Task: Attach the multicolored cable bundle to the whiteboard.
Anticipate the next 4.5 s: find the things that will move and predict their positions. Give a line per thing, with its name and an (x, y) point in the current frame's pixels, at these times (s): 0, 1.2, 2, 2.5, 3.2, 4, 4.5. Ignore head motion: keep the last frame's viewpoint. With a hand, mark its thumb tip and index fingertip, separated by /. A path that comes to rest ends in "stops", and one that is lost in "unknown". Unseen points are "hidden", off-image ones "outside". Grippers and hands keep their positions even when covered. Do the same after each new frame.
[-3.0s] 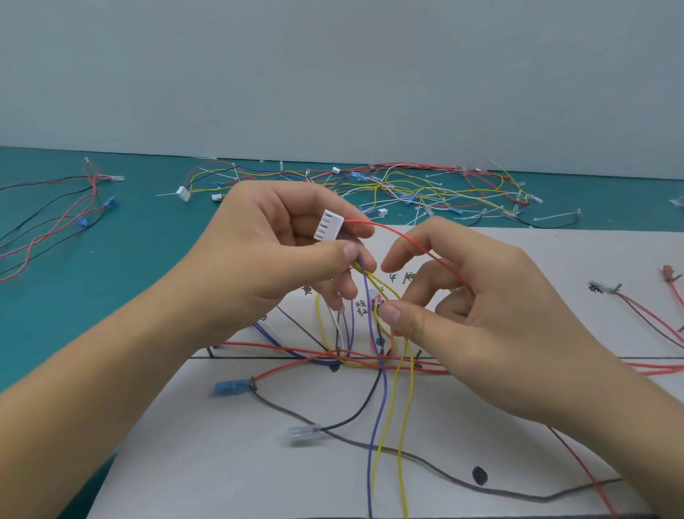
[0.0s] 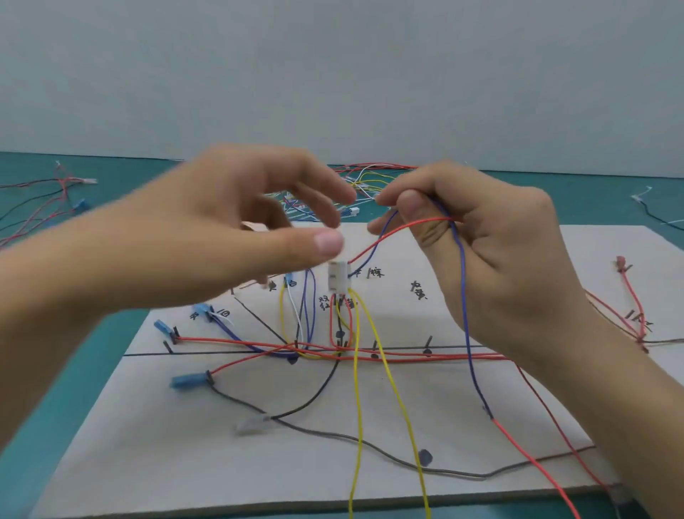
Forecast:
multicolored cable bundle with white connector: (358, 273) (303, 259) (302, 273) (302, 280) (267, 293) (228, 325) (224, 342)
left hand: (351, 245)/(364, 206) (292, 259)/(306, 269) (288, 270)/(303, 279) (283, 279)/(295, 288) (243, 289)/(259, 282) (193, 315)/(196, 306) (165, 330)/(164, 320)
right hand: (410, 190)/(389, 203) (360, 286)/(351, 296) (357, 294)/(359, 300) (358, 299)/(358, 304) (353, 321)/(344, 312) (353, 351)/(337, 331) (354, 371)/(326, 345)

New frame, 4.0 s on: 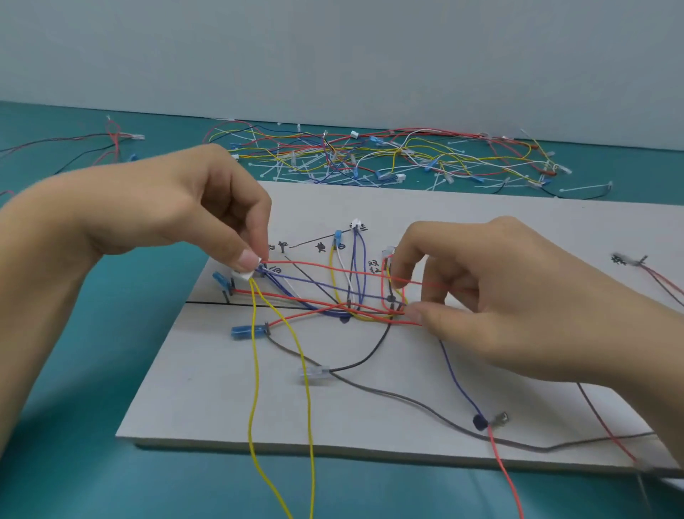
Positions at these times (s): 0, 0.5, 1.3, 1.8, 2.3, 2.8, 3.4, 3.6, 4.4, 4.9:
multicolored cable bundle with white connector: (289, 278) (284, 295) (290, 302) (301, 301) (319, 307) (345, 312) (356, 309) (359, 309) (368, 310) (368, 309)
left hand: (255, 267)/(256, 259) (227, 279)/(223, 271) (225, 291)/(216, 279) (238, 283)/(244, 265) (316, 288)/(319, 285) (344, 298)/(335, 305) (351, 302)/(342, 305) (350, 303)/(346, 304) (354, 309)/(356, 310) (349, 302)/(344, 305)
right hand: (410, 314)/(399, 292) (411, 333)/(388, 305) (409, 330)/(386, 326) (415, 333)/(382, 339) (418, 317)/(406, 329) (452, 309)/(443, 322) (481, 310)/(480, 310) (472, 309)/(480, 305) (489, 308)/(487, 312) (495, 306)/(490, 312)

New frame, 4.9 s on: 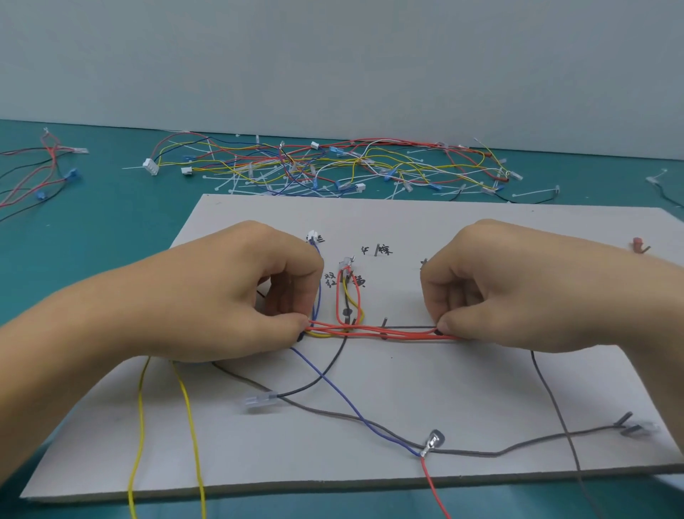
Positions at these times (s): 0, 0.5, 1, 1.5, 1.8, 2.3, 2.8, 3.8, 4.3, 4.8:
multicolored cable bundle with white connector: (321, 326) (276, 314) (279, 312) (344, 316) (398, 315) (397, 315) (396, 316) (397, 314) (392, 314) (391, 314)
left hand: (300, 320)/(293, 324) (242, 310)/(245, 304) (241, 317)/(250, 306) (344, 290)/(344, 290) (390, 314)/(397, 315) (378, 313)/(393, 313) (379, 314)/(392, 314) (381, 312)/(416, 306) (380, 312)/(411, 291) (382, 309)/(405, 288)
right hand: (449, 314)/(445, 321) (401, 301)/(402, 316) (406, 307)/(433, 309) (411, 317)/(456, 311) (417, 313)/(455, 301) (469, 293)/(458, 288) (450, 271)/(460, 289) (436, 254)/(453, 278) stops

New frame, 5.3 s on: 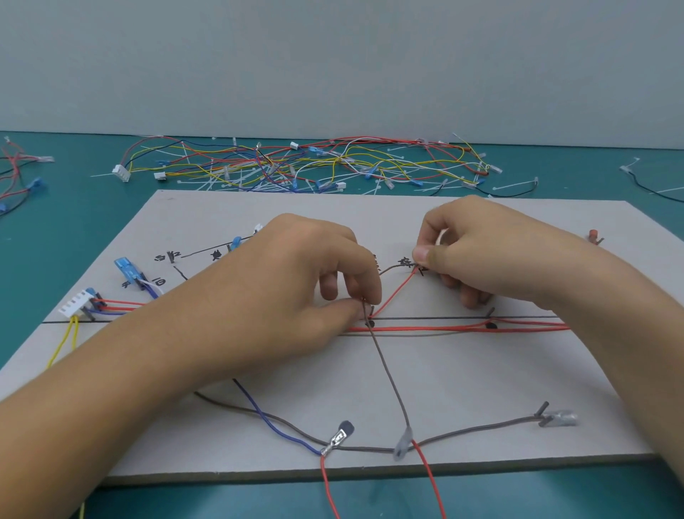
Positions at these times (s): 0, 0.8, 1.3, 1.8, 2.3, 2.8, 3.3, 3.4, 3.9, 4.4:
multicolored cable bundle with white connector: (376, 314) (365, 366) (366, 316) (351, 318) (338, 320) stops
left hand: (359, 307)/(373, 312) (358, 351)/(390, 355) (336, 337)/(345, 321) (322, 289)/(333, 284) (269, 253)/(294, 255) (286, 234)/(288, 225) (315, 225)/(323, 220) (312, 224)/(321, 218) (316, 238)/(321, 232) (290, 241)/(283, 242)
right hand: (413, 246)/(426, 261) (383, 292)/(393, 295) (385, 300)/(389, 308) (383, 300)/(389, 310) (375, 300)/(388, 308) (373, 307)/(389, 307) (371, 307)/(385, 304) (371, 306)/(385, 304) (371, 307)/(388, 305) (373, 307)/(391, 307)

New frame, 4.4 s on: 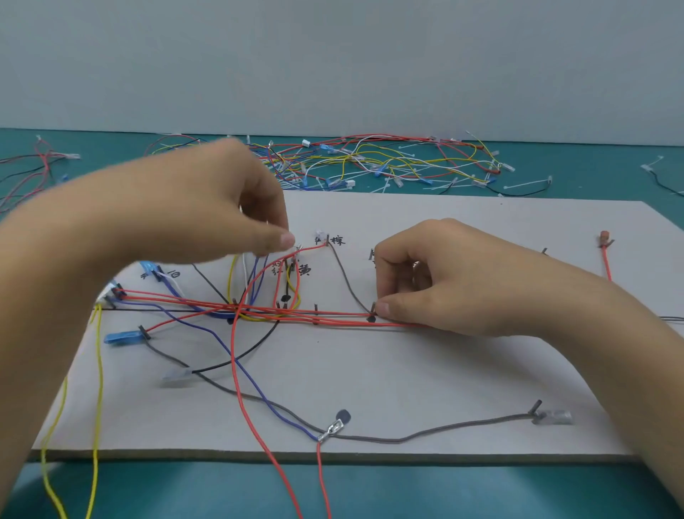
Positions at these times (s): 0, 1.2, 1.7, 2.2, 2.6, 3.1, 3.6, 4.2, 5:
multicolored cable bundle with white connector: (342, 314) (339, 313) (317, 308) (302, 313) (346, 314) (376, 320) (388, 316) stops
left hand: (296, 238)/(289, 238) (303, 253)/(332, 226) (330, 269)/(331, 245) (330, 267)/(333, 245) (327, 246)/(330, 231) (377, 303)/(374, 305) (379, 306)/(376, 311) (378, 307)/(371, 314) (374, 300)/(371, 312)
right hand: (375, 303)/(392, 303) (373, 303)/(390, 305) (376, 291)/(345, 282) (331, 339)/(311, 351) (406, 307)/(379, 337) (418, 334)/(402, 334) (435, 312)/(440, 314) (464, 312)/(492, 307) (493, 296)/(507, 297)

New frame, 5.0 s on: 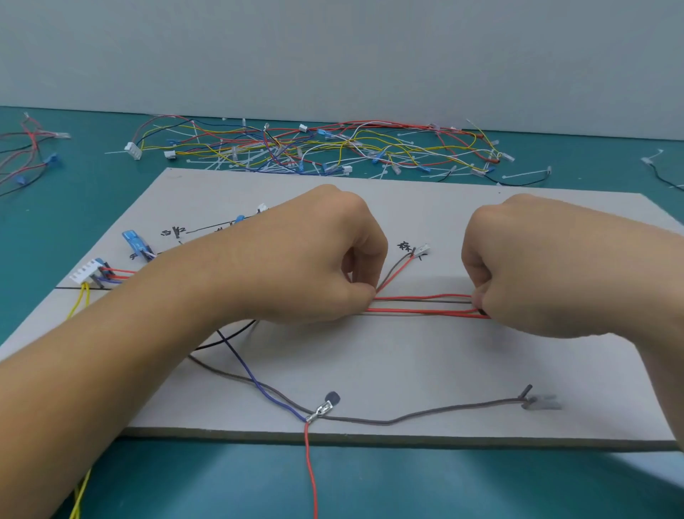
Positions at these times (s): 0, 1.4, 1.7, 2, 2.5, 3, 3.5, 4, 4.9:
multicolored cable bundle with white connector: (383, 299) (392, 287) (389, 287) (389, 288) (357, 288) (354, 289) (355, 291) (355, 290) (363, 289)
left hand: (367, 284)/(364, 296) (374, 287)/(382, 292) (374, 284)/(375, 289) (375, 282)/(376, 290) (341, 284)/(339, 290) (334, 280)/(399, 287) (334, 278)/(406, 294) (333, 278)/(415, 289) (350, 284)/(390, 286)
right hand: (488, 282)/(501, 283) (446, 283)/(473, 288) (486, 287)/(492, 288) (491, 297)/(503, 297) (445, 293)/(429, 285) (443, 273)/(453, 280) (441, 260)/(444, 260) (451, 260)/(445, 265) (449, 255)/(441, 264)

